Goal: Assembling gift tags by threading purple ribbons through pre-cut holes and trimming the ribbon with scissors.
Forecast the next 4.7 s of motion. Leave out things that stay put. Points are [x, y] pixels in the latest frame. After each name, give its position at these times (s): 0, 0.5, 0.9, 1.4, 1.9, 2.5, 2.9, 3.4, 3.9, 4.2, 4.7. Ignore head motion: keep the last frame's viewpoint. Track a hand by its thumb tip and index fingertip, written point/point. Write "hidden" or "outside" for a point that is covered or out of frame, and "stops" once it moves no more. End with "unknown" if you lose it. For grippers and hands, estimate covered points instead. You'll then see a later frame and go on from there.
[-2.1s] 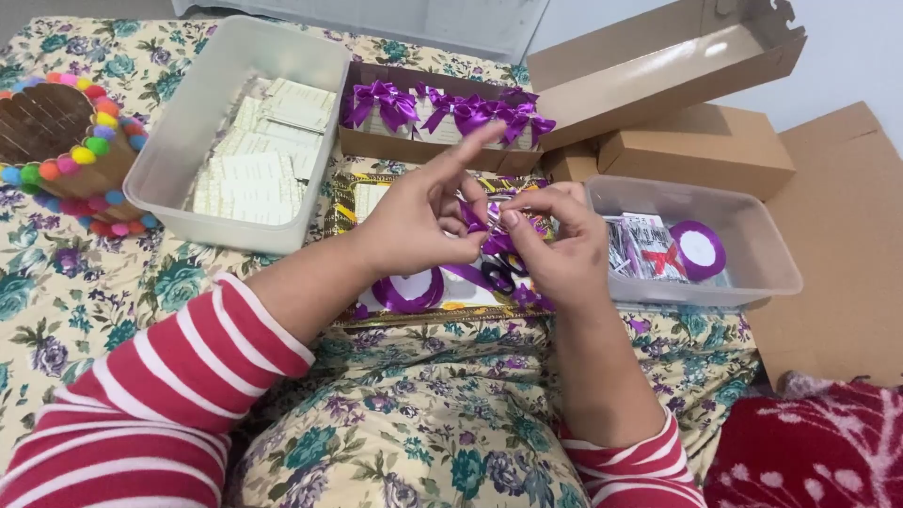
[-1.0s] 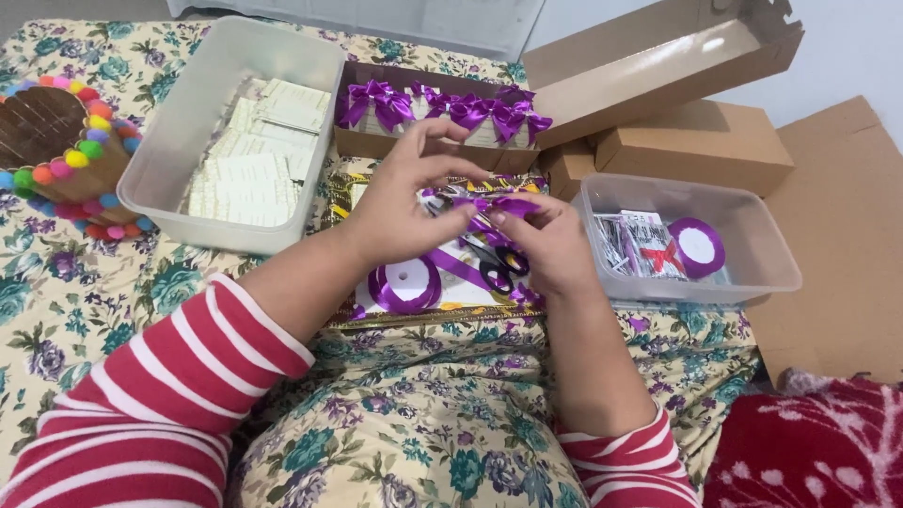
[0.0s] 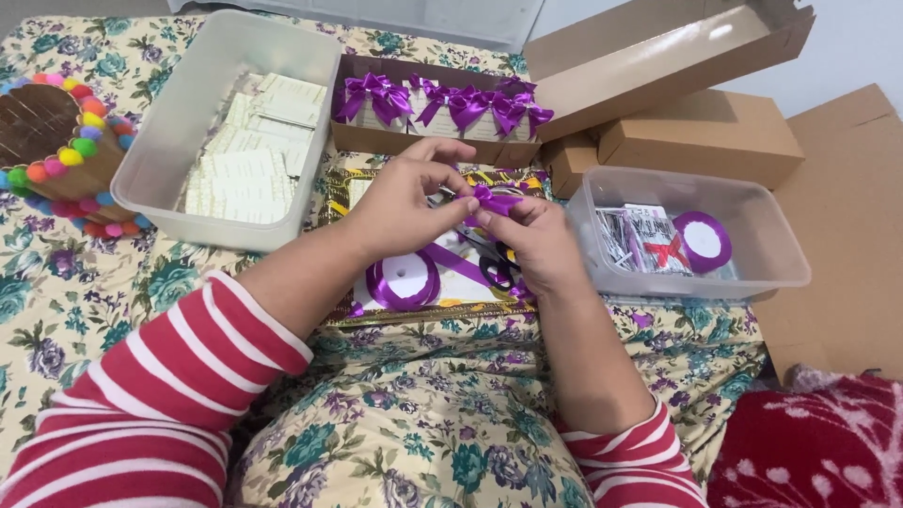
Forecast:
purple ribbon bow: [492, 203] [488, 202] [484, 212] [477, 218] [485, 240] [485, 243] [497, 244] [500, 234] [490, 208] [486, 208] [494, 200]
left hand: [467, 204]/[470, 199] [467, 205]/[472, 204] [468, 218]/[474, 222] [471, 227]/[477, 227] [473, 243]/[482, 242] [477, 245]/[488, 243] [485, 245]/[494, 241] [490, 230]/[494, 228] [481, 205]/[485, 195] [479, 205]/[480, 201] [473, 196]/[474, 190]
right hand: [471, 216]/[473, 207] [519, 219]/[505, 204] [486, 229]/[478, 227] [484, 235]/[481, 236] [493, 220]/[494, 215] [491, 220]/[493, 216] [492, 209]/[487, 197] [493, 214]/[490, 203] [476, 219]/[479, 220] [473, 229]/[478, 226] [491, 207]/[496, 194]

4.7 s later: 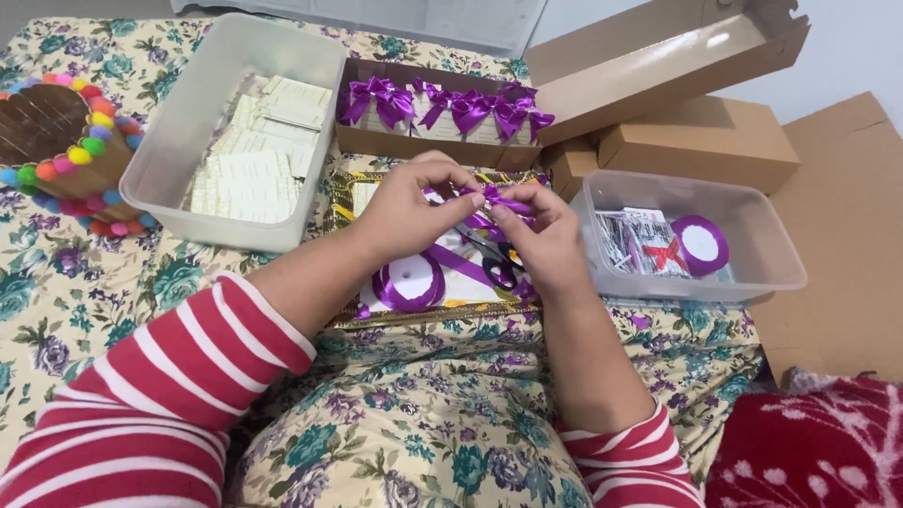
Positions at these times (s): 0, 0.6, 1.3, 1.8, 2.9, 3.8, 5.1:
purple ribbon bow: [495, 202] [464, 279] [497, 199] [488, 196] [486, 210] [479, 208] [463, 254]
left hand: [475, 198]/[477, 191] [459, 176]/[466, 173] [463, 184]/[483, 163] [476, 212]/[478, 203] [467, 217]/[465, 219] [468, 206]/[475, 212] [400, 123]/[419, 112]
right hand: [493, 209]/[498, 196] [501, 240]/[483, 226] [501, 211]/[513, 192] [467, 226]/[485, 203] [479, 228]/[481, 206] [483, 221]/[489, 212] [485, 221]/[480, 201]

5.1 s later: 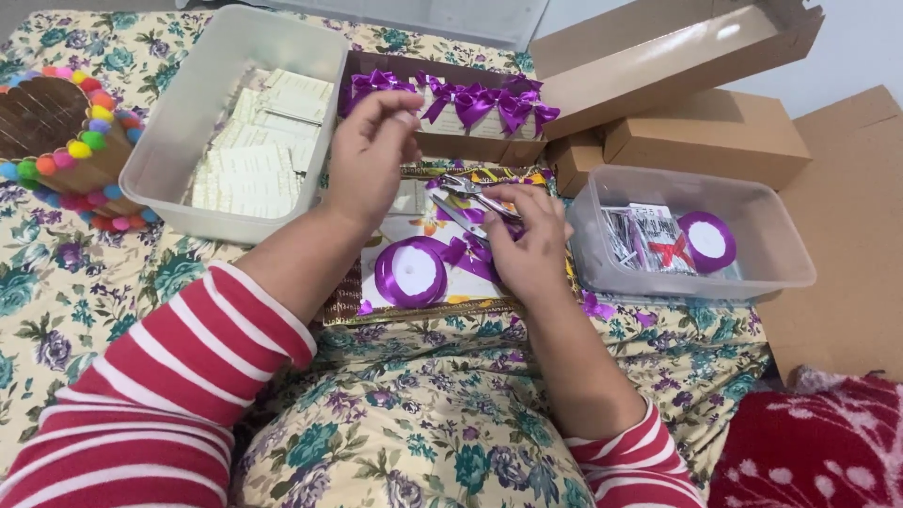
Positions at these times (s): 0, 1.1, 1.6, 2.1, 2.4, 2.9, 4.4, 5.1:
cream paper gift tag: [405, 196] [417, 186] [424, 185] [453, 197] [481, 143] [457, 152] [440, 159] [442, 161]
metal hole punch: [473, 192] [479, 193] [509, 159] [508, 175] [581, 138] [513, 158] [485, 175] [488, 178]
left hand: [403, 116]/[422, 106] [421, 195]/[428, 162] [426, 169]/[427, 166] [471, 213]/[480, 149] [469, 156]/[455, 128] [445, 135]/[441, 136] [456, 157]/[452, 142] [457, 150]/[453, 137]
right hand: [489, 217]/[483, 196] [494, 221]/[493, 190] [500, 185]/[505, 161] [470, 204]/[482, 180] [517, 160]/[542, 145] [489, 186]/[491, 163] [502, 212]/[478, 199] [503, 212]/[484, 209]

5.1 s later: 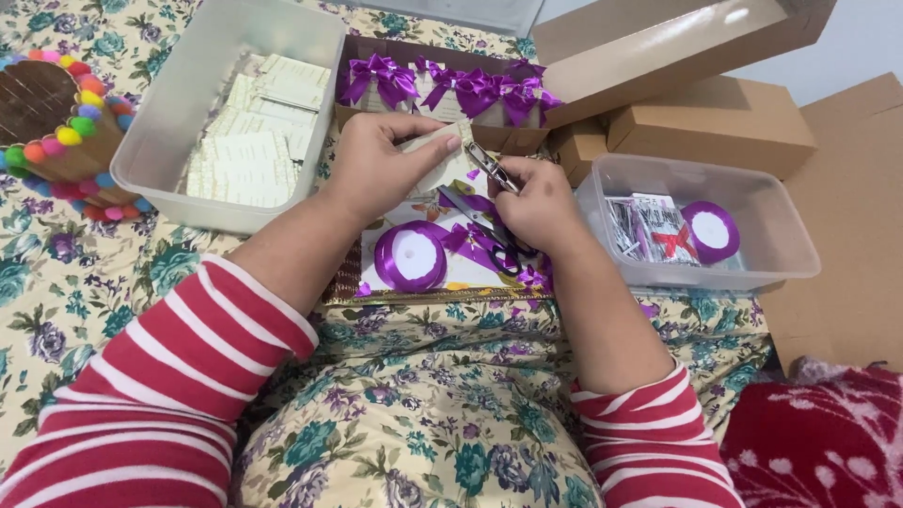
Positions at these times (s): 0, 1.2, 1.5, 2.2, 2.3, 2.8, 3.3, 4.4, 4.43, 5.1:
purple ribbon bow: [467, 237] [467, 237] [467, 237] [469, 244] [471, 240] [478, 172] [489, 139] [469, 158] [469, 158] [475, 175]
cream paper gift tag: [440, 150] [426, 129] [427, 128] [436, 137] [436, 137] [444, 160] [457, 192] [460, 196] [460, 196] [451, 203]
metal hole punch: [488, 165] [480, 182] [470, 185] [499, 194] stops
left hand: [456, 139]/[452, 126] [412, 117]/[423, 106] [414, 117]/[425, 102] [425, 128]/[433, 113] [426, 128]/[431, 113] [438, 148]/[442, 129] [453, 181]/[457, 154] [462, 185]/[462, 135] [463, 189]/[461, 136] [469, 174]/[466, 154]
right hand: [503, 203]/[484, 200] [484, 196]/[488, 171] [480, 200]/[471, 175] [474, 239]/[464, 233] [478, 244]/[458, 233] [492, 174]/[489, 162] [505, 150]/[515, 142] [493, 157]/[493, 150] [492, 158]/[493, 150] [482, 168]/[493, 152]

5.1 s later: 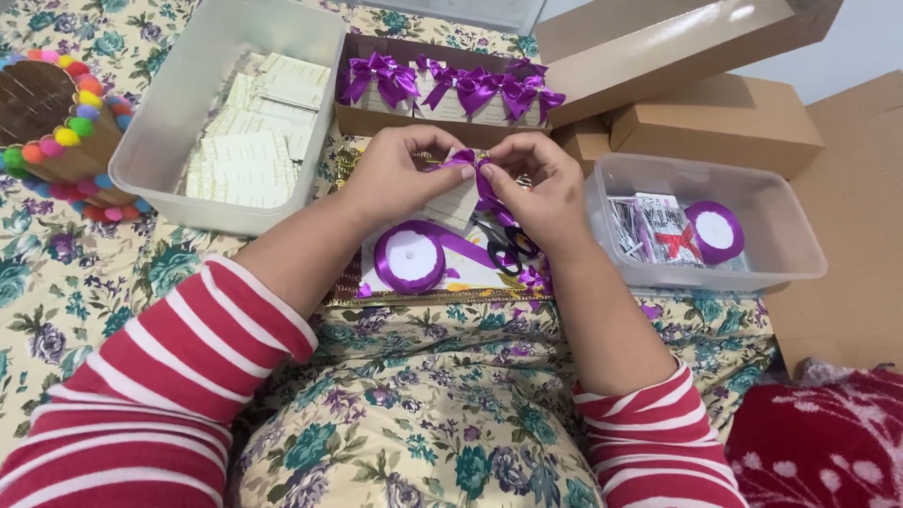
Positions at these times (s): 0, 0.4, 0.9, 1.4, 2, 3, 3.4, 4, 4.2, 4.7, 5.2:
cream paper gift tag: [453, 202] [450, 181] [450, 179] [454, 210] [460, 219] [463, 219] [462, 220] [461, 221] [460, 219] [461, 212] [465, 218]
left hand: [471, 173]/[468, 153] [476, 170]/[483, 164] [472, 166]/[480, 163] [474, 170]/[478, 161] [471, 176]/[472, 176] [460, 162]/[468, 170] [462, 166]/[469, 173] [456, 172]/[468, 179] [455, 167]/[466, 173] [461, 165]/[469, 163] [467, 180]/[478, 161]
right hand: [484, 167]/[495, 150] [519, 145]/[485, 137] [497, 160]/[494, 134] [480, 171]/[481, 164] [468, 182]/[472, 172] [467, 183]/[475, 172] [476, 177]/[476, 163] [473, 173]/[473, 169] [474, 175]/[470, 173] [490, 159]/[486, 151] [477, 172]/[486, 166]

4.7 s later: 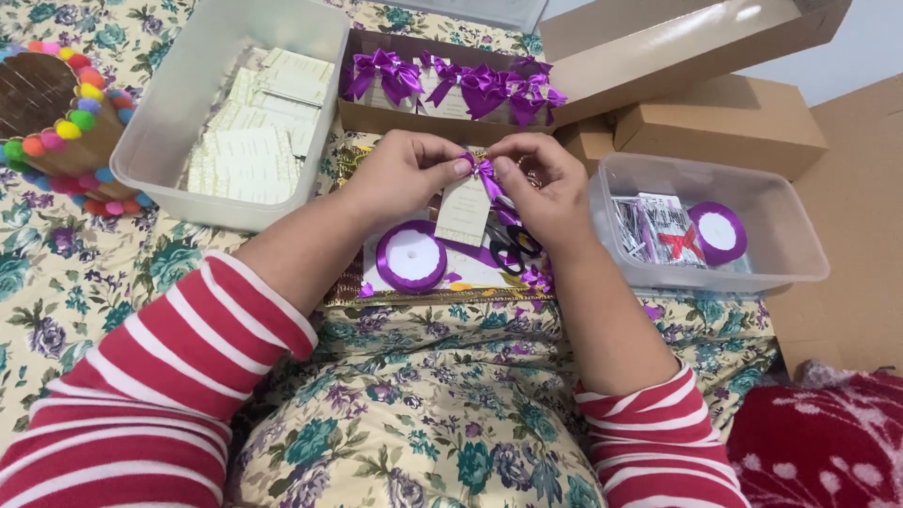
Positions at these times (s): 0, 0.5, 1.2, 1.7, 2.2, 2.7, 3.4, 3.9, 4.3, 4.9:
purple ribbon bow: [481, 171] [471, 169] [485, 195] [483, 195] [475, 180] [471, 174] [469, 169] [467, 170] [471, 177] [472, 178]
left hand: [465, 163]/[473, 161] [471, 178]/[482, 159] [481, 198]/[498, 148] [482, 201]/[500, 143] [477, 187]/[480, 182] [473, 183]/[473, 179] [462, 182]/[477, 176] [459, 181]/[473, 174] [470, 184]/[473, 166] [475, 187]/[480, 143]
right hand: [495, 157]/[490, 149] [481, 170]/[490, 164] [487, 180]/[485, 179] [489, 164]/[488, 172] [484, 165]/[483, 172] [482, 174]/[477, 172] [480, 179]/[483, 169] [477, 172]/[478, 171] [483, 177]/[476, 175] [486, 174]/[480, 172]

